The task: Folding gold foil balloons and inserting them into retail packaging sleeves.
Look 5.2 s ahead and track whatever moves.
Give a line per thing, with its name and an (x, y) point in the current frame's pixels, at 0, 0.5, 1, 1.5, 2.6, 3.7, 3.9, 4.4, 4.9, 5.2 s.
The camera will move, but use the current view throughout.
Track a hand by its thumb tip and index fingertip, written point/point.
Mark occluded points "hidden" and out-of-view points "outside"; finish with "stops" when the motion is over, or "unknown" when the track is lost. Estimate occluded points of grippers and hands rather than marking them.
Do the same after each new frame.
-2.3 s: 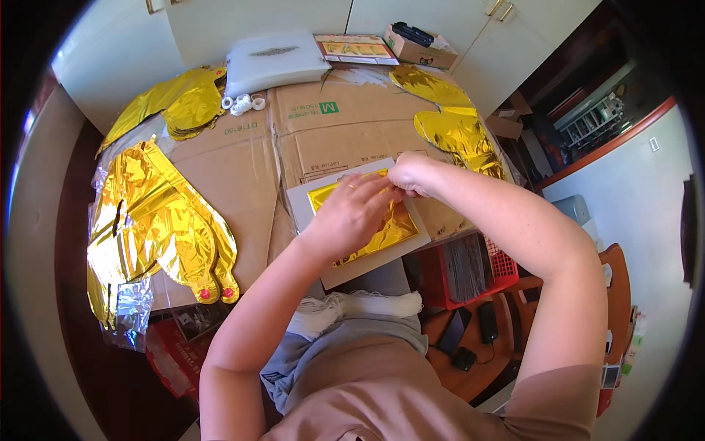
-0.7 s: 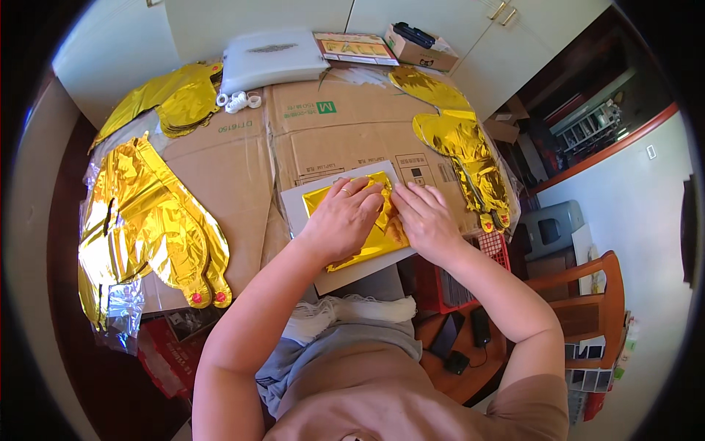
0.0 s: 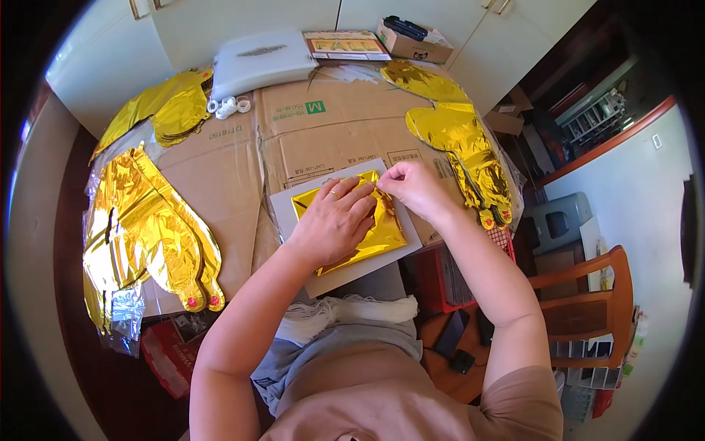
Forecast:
left hand: (370, 219)/(372, 199) (372, 219)/(373, 200) (373, 218)/(375, 199) (371, 218)/(374, 199) (372, 217)/(374, 199) (367, 216)/(373, 194) (359, 212)/(362, 185) (353, 245)/(333, 195) (352, 245)/(329, 193) (324, 255)/(294, 194)
right hand: (378, 183)/(382, 183) (374, 180)/(380, 185) (377, 174)/(382, 180) (377, 178)/(378, 180) (379, 173)/(380, 179) (381, 205)/(375, 178) (383, 206)/(376, 179) (383, 205)/(378, 177) (349, 224)/(363, 173) (349, 225)/(366, 171)

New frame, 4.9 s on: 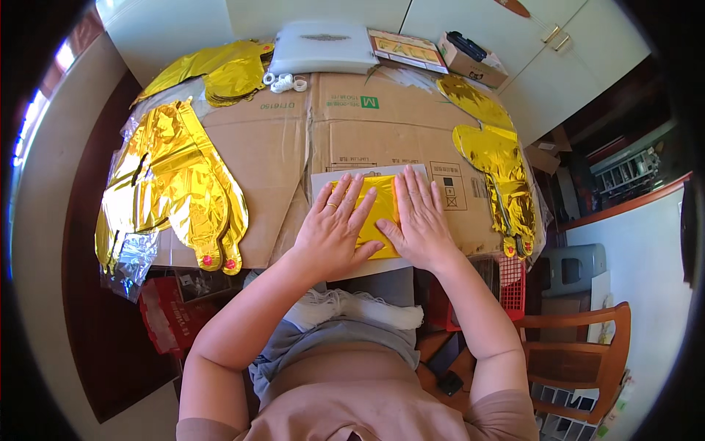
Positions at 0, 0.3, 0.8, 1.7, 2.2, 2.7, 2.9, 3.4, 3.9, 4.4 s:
left hand: (378, 242)/(367, 187) (348, 246)/(333, 179) (346, 250)/(339, 190) (328, 244)/(328, 191) (345, 233)/(346, 195) (341, 235)/(340, 190) (338, 238)/(338, 196) (342, 254)/(343, 237) stops

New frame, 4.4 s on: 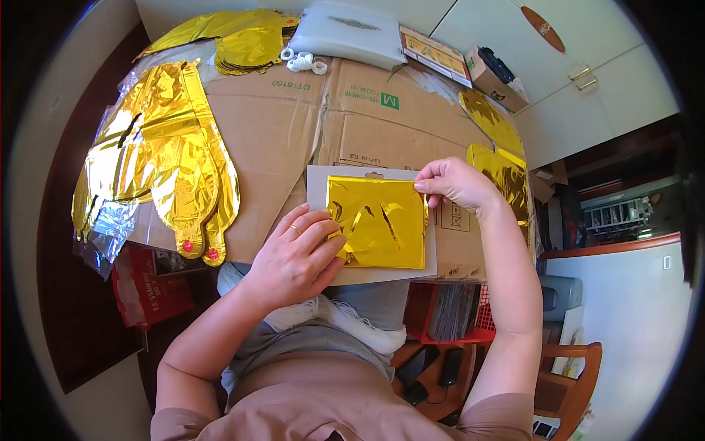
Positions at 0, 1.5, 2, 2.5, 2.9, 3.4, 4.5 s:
left hand: (335, 259)/(343, 240) (373, 252)/(372, 200) (369, 224)/(370, 175) (380, 257)/(385, 204) (382, 256)/(387, 203) (410, 257)/(409, 197) (364, 255)/(352, 191)
right hand: (414, 183)/(415, 186) (413, 184)/(411, 190) (415, 180)/(413, 192) (413, 188)/(418, 201) (399, 208)/(411, 178) (383, 233)/(393, 190) (372, 236)/(392, 186)

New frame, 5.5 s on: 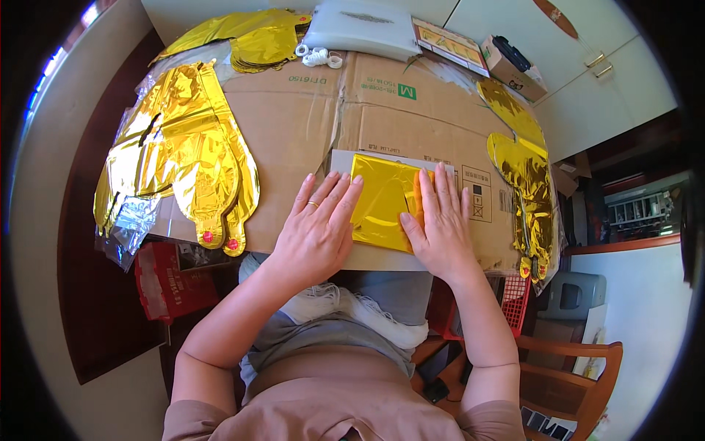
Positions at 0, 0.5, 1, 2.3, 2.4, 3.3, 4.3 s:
left hand: (345, 223)/(355, 179) (341, 223)/(346, 184) (338, 264)/(335, 246) (316, 240)/(317, 220) (314, 264)/(312, 244) (337, 251)/(332, 233) (340, 254)/(333, 243)

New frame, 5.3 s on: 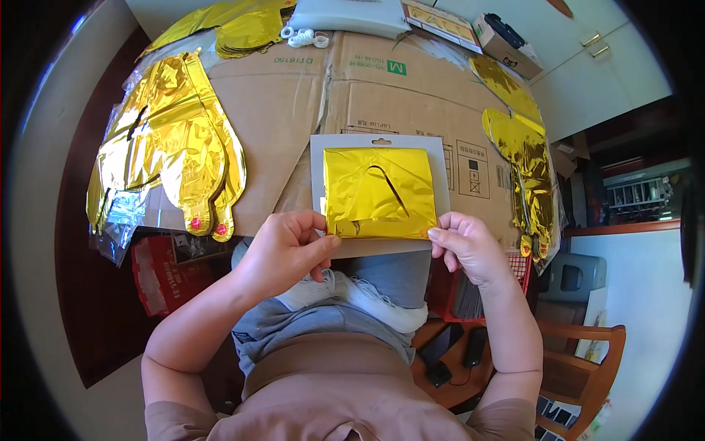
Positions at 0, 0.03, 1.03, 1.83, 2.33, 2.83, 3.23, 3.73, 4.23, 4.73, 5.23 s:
left hand: (338, 239)/(334, 242) (337, 239)/(333, 242) (335, 243)/(326, 253) (330, 241)/(322, 259) (331, 238)/(321, 258) (331, 247)/(324, 253) (332, 243)/(327, 250) (328, 239)/(322, 251) (325, 236)/(314, 251) (328, 241)/(321, 251) (324, 234)/(313, 241)
right hand: (430, 229)/(430, 234) (429, 229)/(430, 234) (427, 226)/(427, 233) (425, 227)/(425, 231) (407, 195)/(411, 156) (381, 207)/(395, 156) unknown

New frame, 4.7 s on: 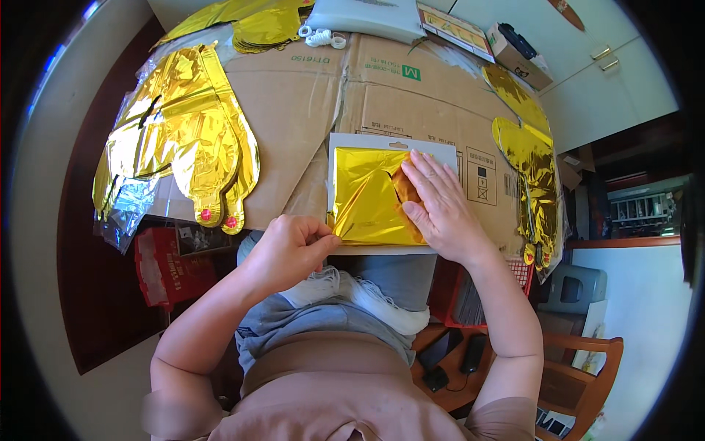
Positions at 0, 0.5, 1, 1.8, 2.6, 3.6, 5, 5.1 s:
folded gold foil balloon bundle: (384, 197) (383, 197) (378, 202) (380, 210) (396, 156) (400, 150) (399, 134) (398, 129)
left hand: (337, 239)/(329, 249) (334, 233)/(321, 238) (326, 236)/(319, 231) (334, 245)/(328, 228) (340, 147)/(334, 115) (348, 101)/(348, 90) (355, 63)/(351, 64) (355, 58)/(352, 55)
right hand: (406, 204)/(409, 163) (401, 207)/(407, 164) (395, 207)/(404, 167) (394, 229)/(402, 180) (441, 129)/(448, 133) (428, 109)/(434, 76) (428, 82)/(427, 80) (429, 76)/(429, 79)

